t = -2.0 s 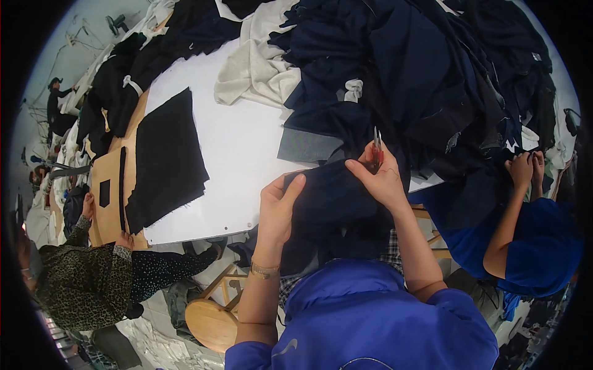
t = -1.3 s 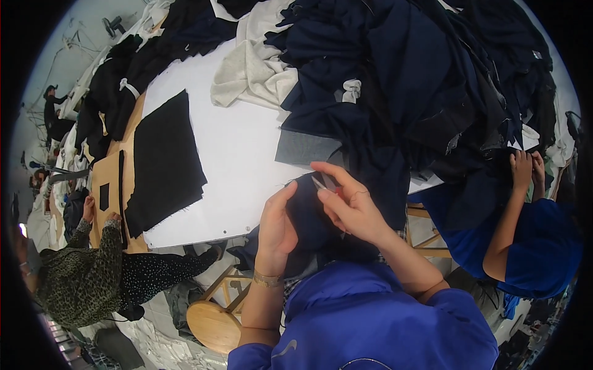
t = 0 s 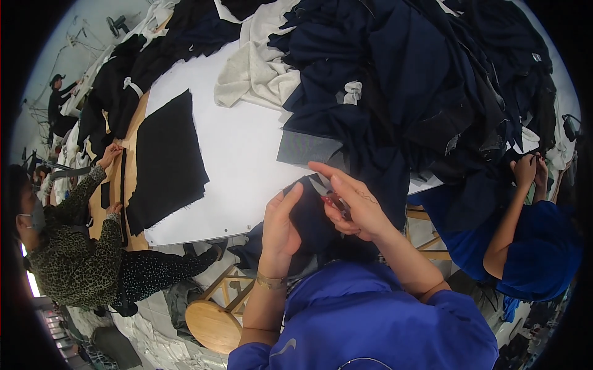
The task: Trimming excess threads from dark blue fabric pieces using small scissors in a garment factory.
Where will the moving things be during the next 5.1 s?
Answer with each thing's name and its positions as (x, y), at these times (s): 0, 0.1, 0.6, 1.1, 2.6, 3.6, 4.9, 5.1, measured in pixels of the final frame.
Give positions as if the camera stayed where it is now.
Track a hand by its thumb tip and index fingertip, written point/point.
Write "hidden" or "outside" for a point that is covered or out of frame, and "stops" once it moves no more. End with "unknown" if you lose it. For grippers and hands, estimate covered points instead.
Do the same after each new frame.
red-handled thread snips: (332, 201) (329, 199) (329, 200) (327, 200) (324, 195) (327, 196) (346, 165) (340, 153)
navy garment with gray interfacing: (317, 220) (317, 220) (318, 220) (316, 220) (315, 221) (317, 219) (330, 213) (328, 213)
left hand: (297, 186)/(308, 180) (296, 185)/(308, 180) (295, 185)/(311, 180) (297, 189)/(308, 182) (295, 188)/(305, 181) (295, 187)/(308, 182) (310, 196)/(313, 184) (305, 194)/(309, 183)
right hand: (337, 175)/(313, 167) (334, 179)/(311, 169) (334, 181)/(313, 169) (332, 181)/(311, 171) (328, 183)/(311, 168) (330, 186)/(313, 169) (331, 162)/(334, 157) (350, 153)/(330, 154)

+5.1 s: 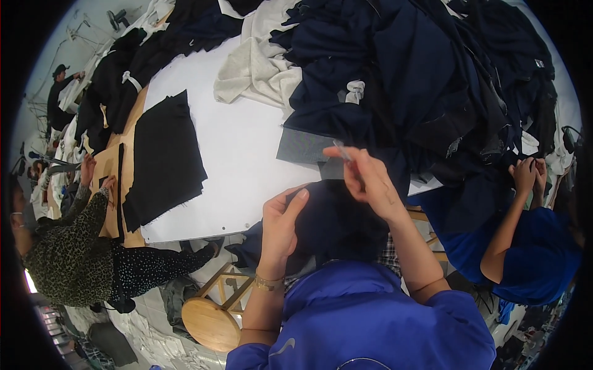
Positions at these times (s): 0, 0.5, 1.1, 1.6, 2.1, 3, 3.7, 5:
red-handled thread snips: (344, 153) (334, 203) (345, 189) (346, 179) (352, 166) (333, 185) (327, 188) (373, 162)
right hand: (354, 152)/(332, 152) (340, 185)/(317, 175) (328, 186)/(330, 181) (329, 185)/(334, 184) (345, 179)/(339, 186) (330, 190)/(338, 189) (322, 195)/(338, 193) (351, 175)/(359, 173)

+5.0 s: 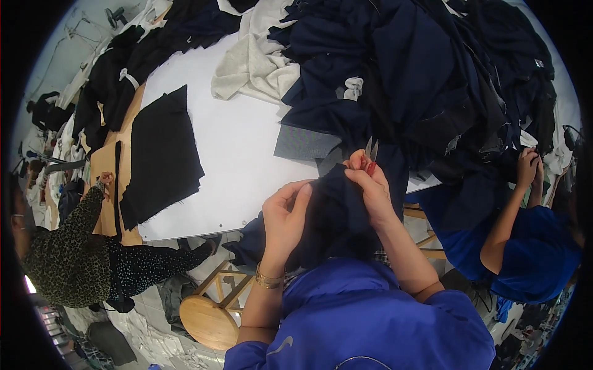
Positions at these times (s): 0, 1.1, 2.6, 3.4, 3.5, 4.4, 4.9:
red-handled thread snips: (370, 159) (367, 169) (345, 168) (346, 167) (345, 168) (412, 189) (403, 179)
navy garment with gray interfacing: (334, 208) (332, 207) (329, 219) (331, 218) (330, 219) (344, 228) (355, 195)
left hand: (307, 188)/(310, 182) (293, 182)/(305, 179) (302, 192)/(304, 185) (306, 183)/(302, 179) (310, 185)/(307, 181) (156, 120)/(143, 119) (295, 118)/(283, 113)
right hand: (347, 173)/(356, 170) (351, 169)/(357, 170) (322, 178)/(317, 181) (324, 177)/(320, 180) (324, 178)/(319, 180) (399, 179)/(409, 172) (399, 173)/(403, 169)

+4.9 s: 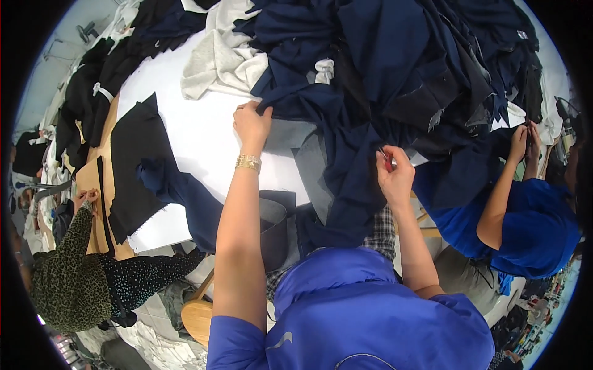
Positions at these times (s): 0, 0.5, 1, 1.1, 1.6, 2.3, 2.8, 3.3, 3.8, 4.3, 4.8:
red-handled thread snips: (386, 160) (460, 158) (368, 115) (347, 103) (382, 140) (350, 129) (322, 157) (324, 169) (317, 162) (343, 133) (331, 115)
navy garment with gray interfacing: (338, 180) (280, 169) (299, 184) (314, 197) (300, 174) (239, 179) (225, 170) (232, 167) (233, 170) (280, 179) (268, 186)
left hand: (269, 108)/(257, 105) (142, 136)/(141, 136) (268, 151)/(235, 117) (311, 166)/(275, 111) (267, 155)/(265, 129) (321, 154)/(319, 147) (291, 163)/(288, 151) (279, 169)/(285, 161) (296, 181)/(298, 174) (246, 167)/(248, 163) (207, 170)/(203, 164)
right hand: (382, 154)/(386, 150) (452, 146)/(456, 142) (359, 128)/(349, 110) (339, 121)/(329, 100) (364, 139)/(363, 131) (327, 142)/(327, 126) (305, 155)/(307, 151) (300, 173)/(291, 162) (298, 174)/(296, 171) (319, 144)/(331, 142) (318, 113)/(323, 103)

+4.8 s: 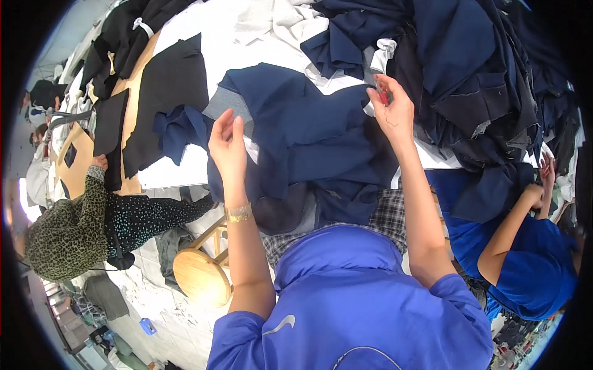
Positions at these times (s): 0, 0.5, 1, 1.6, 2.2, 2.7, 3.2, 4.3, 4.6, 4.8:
red-handled thread snips: (383, 94) (324, 142) (352, 139) (358, 135) (381, 116) (384, 122) (386, 118) (383, 116) (379, 117) (378, 123)
navy garment with gray interfacing: (301, 148) (298, 151) (304, 136) (298, 124) (310, 135) (300, 125) (306, 128) (302, 113) stops
left hand: (241, 117)/(237, 111) (294, 148)/(290, 143) (319, 157)/(304, 113) (322, 161)/(319, 145) (363, 189)/(359, 184) (351, 154)/(345, 152) (350, 152)/(348, 143) (335, 136)/(330, 124) (344, 145)/(338, 122) (337, 138)/(334, 126)
right hand: (371, 88)/(378, 80) (312, 142)/(314, 131) (330, 143)/(331, 140) (336, 145)/(333, 138) (360, 122)/(354, 121) (363, 128)/(358, 128) (366, 122)/(360, 119) (355, 120)/(355, 119) (347, 125)/(354, 124) (347, 130)/(352, 130)

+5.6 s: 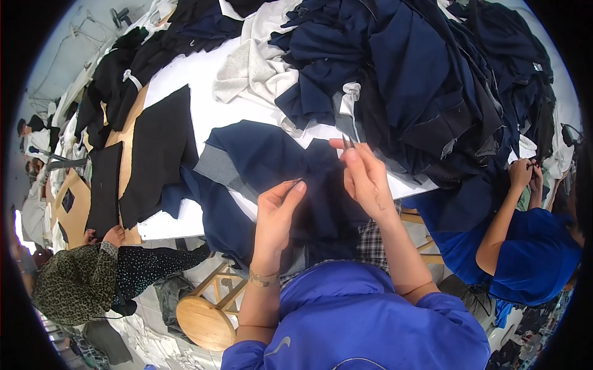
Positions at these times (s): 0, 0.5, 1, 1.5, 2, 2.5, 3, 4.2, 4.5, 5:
red-handled thread snips: (349, 146) (318, 188) (317, 188) (316, 188) (322, 196) (322, 194) (322, 198) (322, 202) (321, 199) (327, 194)
right hand: (342, 157)/(332, 147) (322, 190)/(309, 171) (320, 193)/(307, 172) (319, 190)/(307, 171) (327, 184)/(307, 166) (323, 187)/(308, 164) (326, 188)/(310, 166) (325, 192)/(310, 168) (325, 188)/(310, 163) (329, 183)/(316, 159)

